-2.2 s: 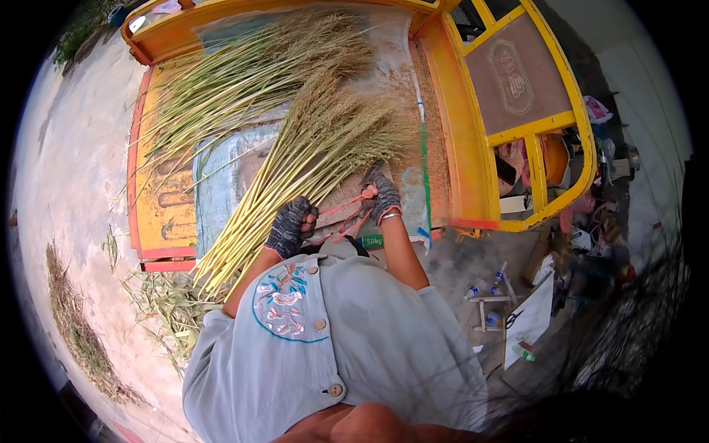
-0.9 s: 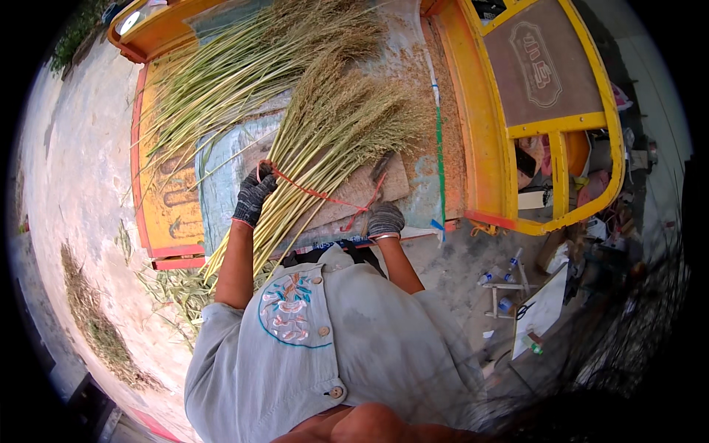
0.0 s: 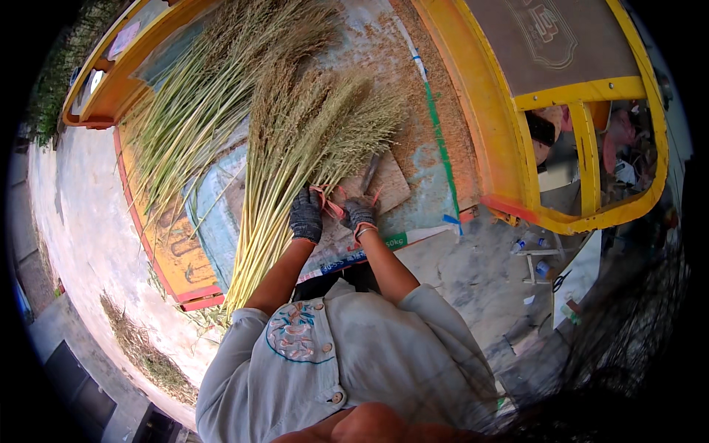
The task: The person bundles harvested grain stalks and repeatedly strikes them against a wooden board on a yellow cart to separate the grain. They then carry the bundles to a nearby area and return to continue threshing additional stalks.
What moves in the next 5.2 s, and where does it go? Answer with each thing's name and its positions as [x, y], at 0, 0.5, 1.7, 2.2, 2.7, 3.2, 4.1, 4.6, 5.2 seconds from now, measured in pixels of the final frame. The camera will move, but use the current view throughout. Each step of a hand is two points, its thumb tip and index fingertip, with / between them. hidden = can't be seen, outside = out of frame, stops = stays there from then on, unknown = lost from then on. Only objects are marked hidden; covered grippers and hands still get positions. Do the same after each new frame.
red plastic string: [330, 204] [317, 195] [324, 213] [321, 221] [323, 210] [307, 211] [300, 205] [305, 216] [304, 202]
bundle of trimmed grain stalks: [301, 166] [325, 171] [347, 189] [341, 191] [336, 196] [336, 196] [327, 183] [326, 189] [336, 187]
left hand: [314, 204]/[312, 189] [322, 203]/[313, 194] [317, 194]/[314, 186] [313, 205]/[320, 189] [306, 201]/[302, 188] [275, 216]/[267, 204] [292, 193]/[292, 193] [304, 196]/[303, 191] [299, 181]/[299, 184]
right hand: [340, 210]/[343, 208] [328, 197]/[327, 201] [344, 195]/[335, 188] [328, 198]/[316, 198] [330, 205]/[326, 203] [328, 210]/[333, 202] [315, 207]/[317, 195] [335, 186]/[322, 185] [317, 198]/[318, 186]

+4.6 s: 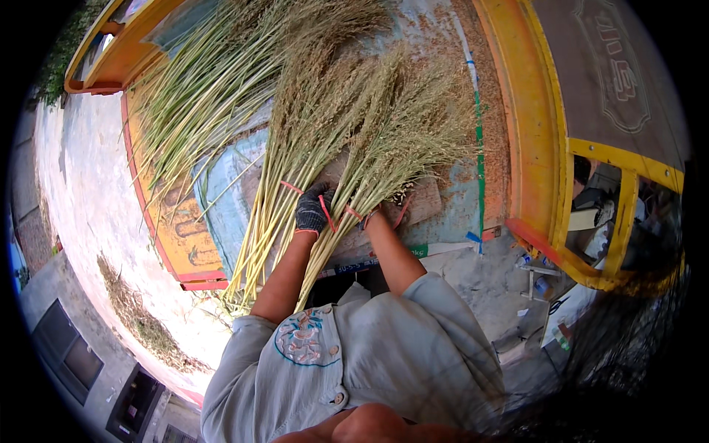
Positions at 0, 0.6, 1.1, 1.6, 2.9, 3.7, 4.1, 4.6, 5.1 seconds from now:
red plastic string: [327, 212] [330, 199] [329, 200] [344, 188] [324, 194] [301, 173] [300, 165] [350, 158] hidden
bundle of trimmed grain stalks: [357, 190] [366, 189] [368, 192] [370, 190] [366, 192] [367, 199] [364, 202] [371, 197] [370, 190]
left hand: [330, 192]/[329, 186] [329, 179]/[329, 181] [333, 185]/[331, 184] [334, 175]/[336, 176] [299, 192]/[293, 183] [265, 133]/[253, 127] [316, 200]/[300, 185] [316, 192]/[311, 181] [326, 199]/[327, 189]
right hand: [362, 184]/[348, 179] [342, 195]/[345, 181] [359, 211]/[360, 205] [352, 186]/[351, 194] [338, 191]/[339, 187] [326, 216]/[327, 209] [325, 206]/[325, 200] [336, 187]/[343, 171] [334, 186]/[338, 177]

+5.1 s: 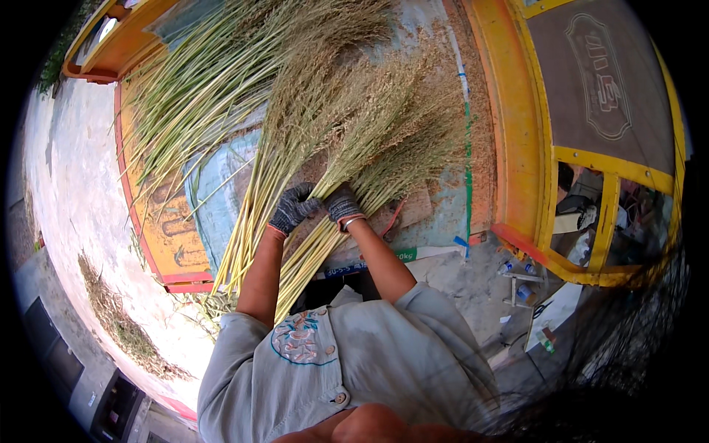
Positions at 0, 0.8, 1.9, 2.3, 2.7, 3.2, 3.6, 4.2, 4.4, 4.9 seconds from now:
red plastic string: hidden hidden hidden [321, 164] [329, 166] [340, 193] [340, 192] [328, 164] [341, 184] [354, 186]
bundle of trimmed grain stalks: [360, 194] [359, 190] [366, 191] [363, 192] [359, 193] [363, 190] [362, 191] [372, 185] [364, 190] [362, 190]
left hand: [319, 201]/[319, 191] [338, 179]/[340, 174] [335, 173]/[338, 173] [316, 175]/[315, 173] [329, 174]/[322, 175] [326, 182]/[329, 178] [341, 192]/[341, 184] [341, 189]/[338, 184] [330, 184]/[333, 181] [328, 187]/[332, 190]
right hand: [324, 190]/[327, 181] [316, 213]/[316, 198] [319, 212]/[321, 196] [343, 199]/[341, 200] [335, 213]/[334, 209] [322, 164]/[323, 164] [322, 161]/[322, 158] [328, 179]/[339, 176] [344, 161]/[341, 170] [366, 155]/[364, 158]

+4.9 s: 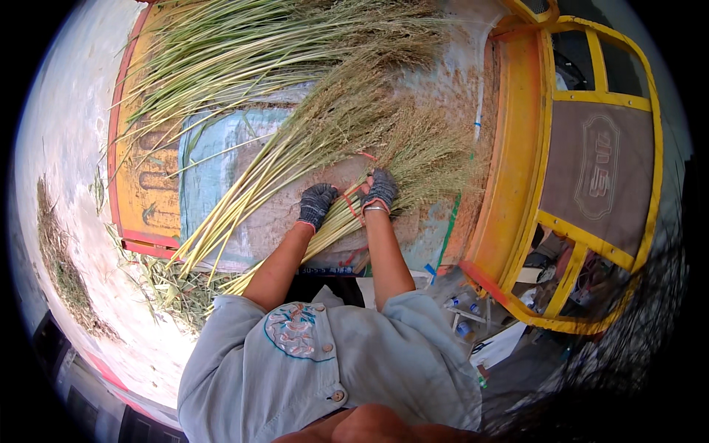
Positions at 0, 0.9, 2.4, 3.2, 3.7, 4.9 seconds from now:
red plastic string: [352, 193] [332, 199] [325, 194] [324, 205] [325, 174] [325, 174]
bundle of trimmed grain stalks: [360, 199] [357, 204] [352, 201] [351, 198] [349, 197] [345, 199]
left hand: [329, 187]/[331, 191] [328, 185]/[329, 180] [301, 195]/[296, 181] [321, 189]/[321, 185] [329, 197]/[323, 187] [272, 164]/[270, 156]
right hand: [373, 168]/[371, 169] [335, 223]/[336, 216] [333, 218]/[331, 207] stops

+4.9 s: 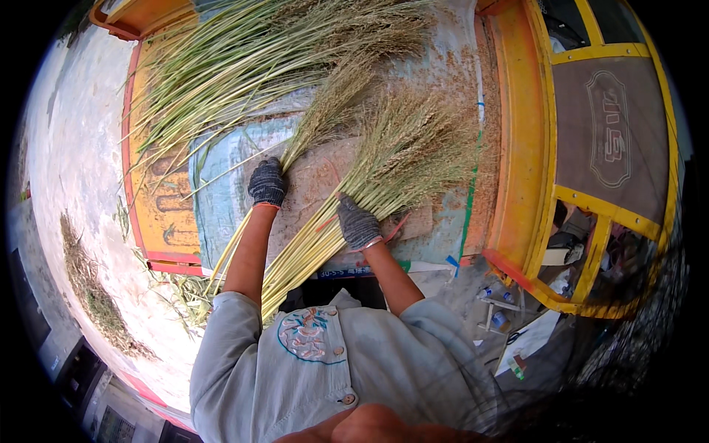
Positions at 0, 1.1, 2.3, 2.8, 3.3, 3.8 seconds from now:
red plastic string: [328, 219] hidden [324, 165] [346, 188] [334, 181] [332, 169]
bundle of trimmed grain stalks: [354, 199] [362, 200] [376, 200] [370, 205] [373, 201] [370, 198]
left hand: [278, 173]/[275, 166] [335, 164]/[330, 168] [364, 211]/[361, 206] [345, 191]/[349, 191] [335, 182]/[339, 186] [337, 182]/[342, 184]
right hand: [343, 216]/[341, 208] [340, 217]/[340, 207] [342, 175]/[345, 170] [334, 170]/[340, 173] [346, 166]/[347, 168] [347, 189]/[351, 189]

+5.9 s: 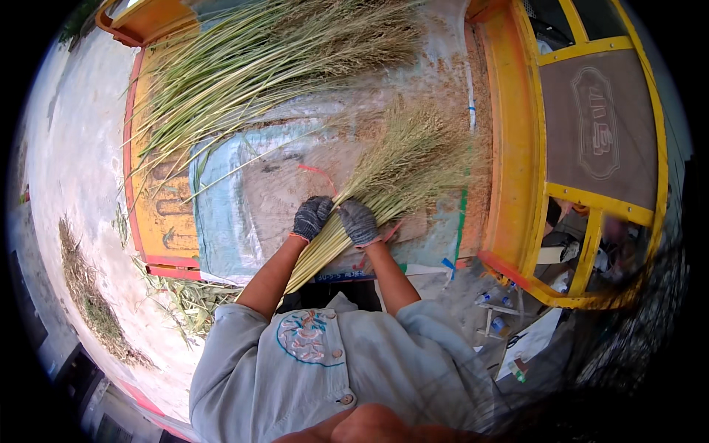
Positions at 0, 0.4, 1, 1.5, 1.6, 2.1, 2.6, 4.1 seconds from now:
red plastic string: [325, 177] [323, 173] [332, 192] [346, 194] [344, 201] [356, 201] [313, 173] [306, 173]
bundle of trimmed grain stalks: [357, 202] [357, 203] [359, 206] [373, 207] [374, 207] [373, 209] [351, 191] [340, 193]
left hand: [334, 206]/[332, 201] [338, 187]/[330, 197] [330, 185]/[332, 190] [349, 206]/[350, 207] [354, 215]/[357, 218] [352, 214]/[349, 216] [316, 174]/[316, 179] [305, 191]/[304, 187]
right hand: [338, 208]/[342, 208] [339, 211]/[339, 206] [342, 224]/[342, 216] [348, 233]/[352, 225] [362, 230]/[363, 228] [359, 220]/[362, 220] [322, 205]/[324, 197] [312, 193]/[317, 186]

